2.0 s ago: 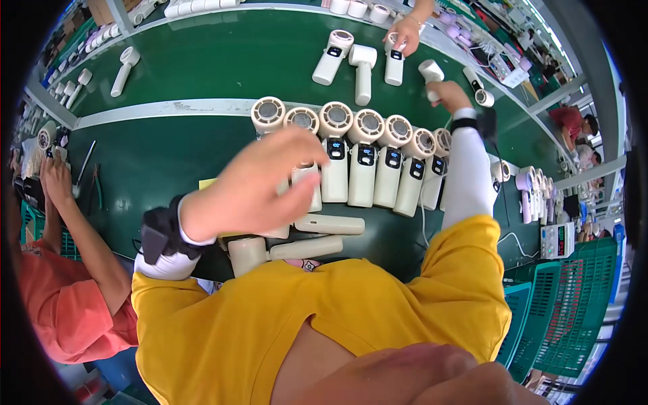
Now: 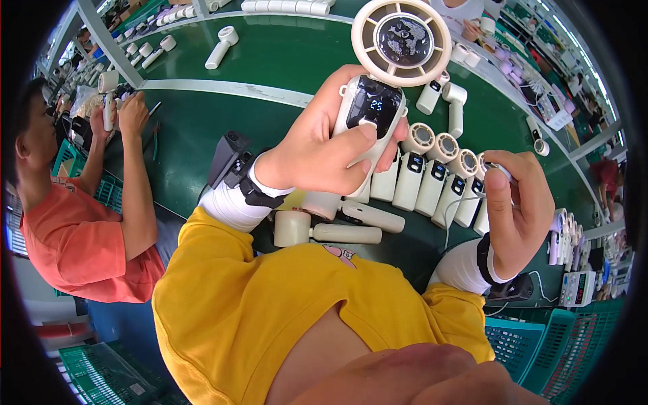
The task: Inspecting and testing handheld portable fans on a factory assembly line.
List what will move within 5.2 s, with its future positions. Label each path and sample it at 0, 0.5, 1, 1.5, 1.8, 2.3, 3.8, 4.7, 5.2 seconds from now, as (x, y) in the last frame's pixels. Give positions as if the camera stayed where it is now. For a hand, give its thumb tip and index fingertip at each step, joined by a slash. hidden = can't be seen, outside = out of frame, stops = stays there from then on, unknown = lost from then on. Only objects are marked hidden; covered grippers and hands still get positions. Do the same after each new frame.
cream handheld fan: (377, 104) (380, 110) (377, 107) (380, 109) (377, 106) (366, 100) (354, 75) (362, 87) (370, 95)
cream handheld fan: (456, 107) (456, 107) (456, 107) (456, 107) (456, 107) (456, 107) (383, 156) (380, 168) (340, 143)
white charging cable: (494, 168) (495, 162) (490, 160) (532, 163) (549, 162) (558, 140) (416, 171) (401, 160) (521, 169)
left hand: (365, 137)/(390, 76) (368, 141)/(389, 79) (366, 139)/(390, 81) (364, 143)/(395, 87) (364, 141)/(390, 82) (361, 128)/(382, 76) (353, 112)/(364, 53) (354, 119)/(372, 56) (362, 130)/(380, 65)
right hand: (486, 170)/(493, 160) (485, 165)/(491, 154) (479, 164)/(484, 153) (527, 165)/(527, 156) (548, 167)/(546, 156) (550, 125)/(551, 124) (401, 174)/(401, 153) (391, 177)/(396, 153) (496, 170)/(502, 152)

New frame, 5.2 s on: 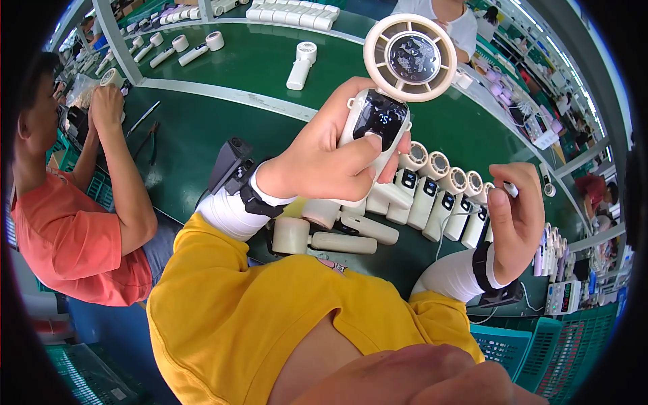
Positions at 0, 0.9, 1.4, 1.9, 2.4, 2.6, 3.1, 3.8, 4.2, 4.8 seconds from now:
cream handheld fan: (383, 116) (406, 152) (413, 173) (418, 177) (431, 178) (434, 178) (433, 174) (428, 172) (429, 175) (429, 178)
white charging cable: (509, 188) (489, 133) (442, 206) (489, 131) (504, 135) (507, 138) (505, 138) (498, 133) stops
left hand: (373, 148)/(394, 89) (388, 182)/(420, 135) (391, 199)/(420, 152) (397, 209)/(419, 161) (413, 211)/(417, 186) (414, 207)/(417, 185) (411, 207)/(413, 174) (411, 207)/(415, 171) (412, 212)/(419, 176) (410, 216)/(420, 181)
right hand: (489, 189)/(495, 173) (484, 149)/(472, 125) (495, 141)/(469, 108) (492, 145)/(476, 112) (510, 153)/(486, 113) (513, 155)/(493, 114) (474, 152)/(488, 117) (524, 158)/(479, 112) stops

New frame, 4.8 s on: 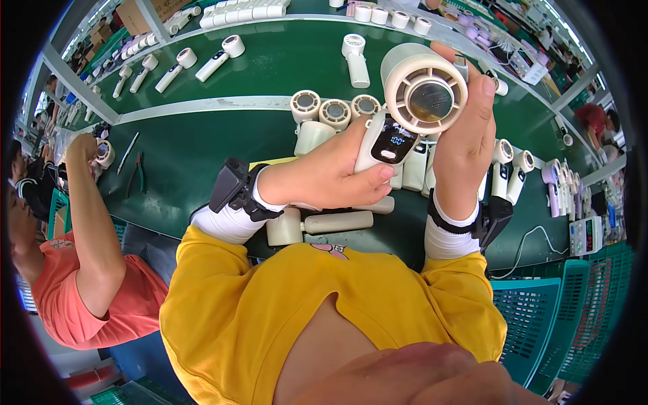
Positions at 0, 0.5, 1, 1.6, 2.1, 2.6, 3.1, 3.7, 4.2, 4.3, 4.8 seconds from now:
cream handheld fan: (399, 132) (399, 132) (399, 132) (399, 132) (400, 132) (398, 131) (393, 130) (234, 132) (265, 139) (265, 131) (265, 131)
cream handheld fan: (314, 224) (314, 224) (314, 224) (314, 224) (314, 224) (314, 224) (314, 224) (314, 224) (308, 232) (308, 231) (378, 80)
white charging cable: (462, 68) (460, 67) (459, 66) (458, 66) (457, 66) (456, 66) (453, 63) (385, 185) (402, 177) (403, 177) (386, 95)
right hand: (496, 85)/(436, 50) (492, 83)/(435, 51) (487, 80)/(441, 51) (486, 81)/(439, 53) (470, 81)/(440, 53) (480, 80)/(436, 56) (479, 76)/(430, 51) (377, 176)/(368, 154) (333, 239)/(327, 220) (334, 237)/(327, 218) (369, 89)/(392, 89)

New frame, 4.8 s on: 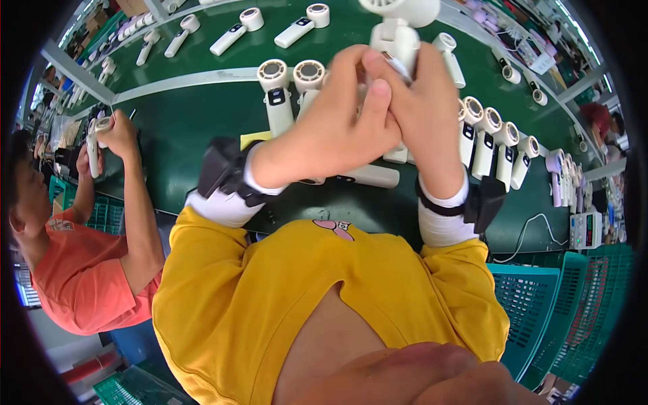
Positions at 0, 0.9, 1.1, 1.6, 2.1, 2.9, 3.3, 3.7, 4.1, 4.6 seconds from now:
cream handheld fan: (393, 51) (411, 74) (401, 105) (407, 107) (58, 212) (367, 96) (360, 71) (362, 67) (120, 313) (236, 14)
white charging cable: (399, 67) (421, 156) (410, 162) (477, 44) (463, 66) (410, 110) (394, 88) (394, 85) (518, 82) (458, 98)
left hand: (389, 91)/(376, 64) (383, 107)/(385, 96) (381, 136)/(373, 94) (400, 151)/(404, 108) (61, 261)/(54, 162) (336, 90)/(381, 68) (345, 121)/(359, 39) (359, 114)/(363, 27) (88, 114)/(142, 42) (243, 25)/(246, 17)
right hand: (382, 60)/(405, 62) (487, 40)/(472, 15) (499, 47)/(447, 23) (486, 55)/(464, 23) (470, 76)/(463, 67) (417, 122)/(409, 137) (396, 98)/(394, 114) (396, 98)/(391, 110) (527, 83)/(508, 76) (452, 108)/(455, 92)

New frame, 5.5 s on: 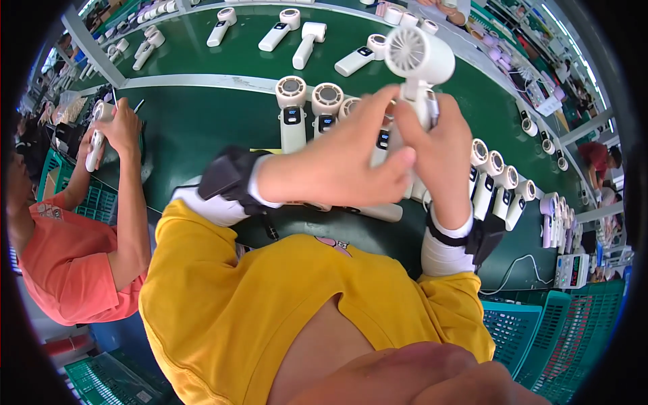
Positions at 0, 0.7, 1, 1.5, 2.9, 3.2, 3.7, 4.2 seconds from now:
cream handheld fan: (417, 91) (438, 145) (445, 154) (442, 162) (439, 170) stops
white charging cable: (432, 104) (431, 215) (517, 104) (513, 107) hidden hidden (516, 111) (513, 107)
left hand: (398, 148)/(396, 92) (387, 131)/(441, 154) (416, 177)/(426, 151) (411, 185)/(428, 156) (412, 189)/(431, 155) (409, 192)/(428, 156) (409, 196)/(431, 155) (415, 204)/(422, 172)
right hand: (404, 109)/(417, 107) (526, 114)/(489, 83) (529, 123)/(496, 87) (526, 127)/(492, 91) unknown

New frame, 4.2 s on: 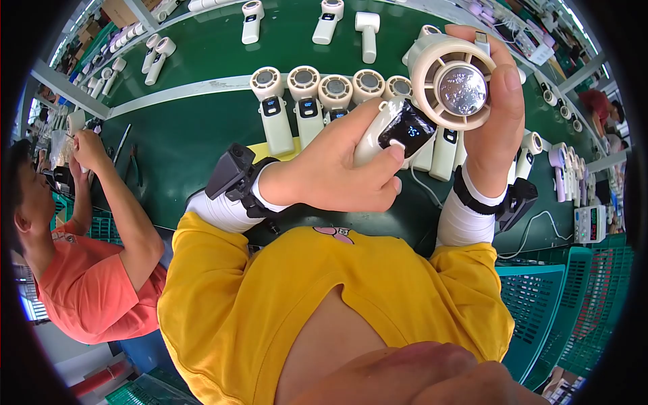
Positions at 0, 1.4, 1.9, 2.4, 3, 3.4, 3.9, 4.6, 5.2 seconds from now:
cream handheld fan: (413, 124) (249, 110) (238, 111) stops
cream handheld fan: hidden (331, 175) (339, 99) (389, 108) (400, 151) (238, 87) (82, 302) (351, 108) (349, 101)
white charging cable: (482, 44) (365, 178) (414, 178) (411, 176) (424, 195) (394, 99) (364, 99) (379, 136) (376, 118)
left hand: (399, 168)/(400, 133) (254, 122)/(242, 132) (323, 174)/(297, 176) (370, 154)/(383, 136) (380, 180)/(390, 133) (191, 92)/(286, 65) (122, 352)/(75, 269) (342, 118)/(372, 85) (347, 115)/(354, 53)
right hand: (512, 68)/(457, 30) (360, 187)/(361, 168) (354, 110)/(349, 109) (490, 64)/(438, 23) (494, 111)/(446, 65) (417, 105)/(399, 77) (370, 127)/(364, 108) (388, 151)/(391, 167) (387, 126)/(383, 139)

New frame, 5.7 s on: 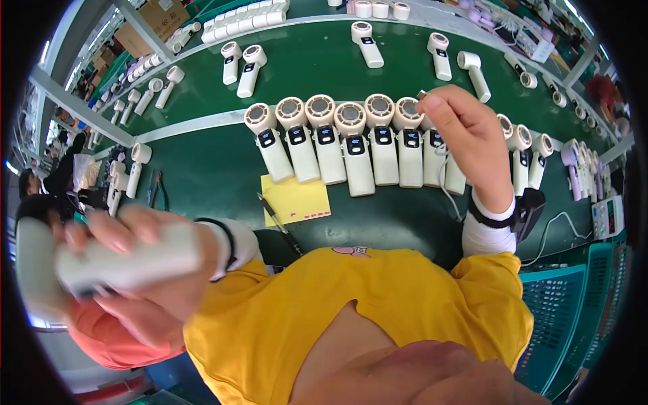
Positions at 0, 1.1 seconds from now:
cream handheld fan: (101, 268) (340, 55)
white charging cable: (425, 98) (465, 199)
left hand: (169, 369)/(84, 324) (334, 43)/(326, 30)
right hand: (428, 102)/(423, 107) (485, 100)/(487, 100)

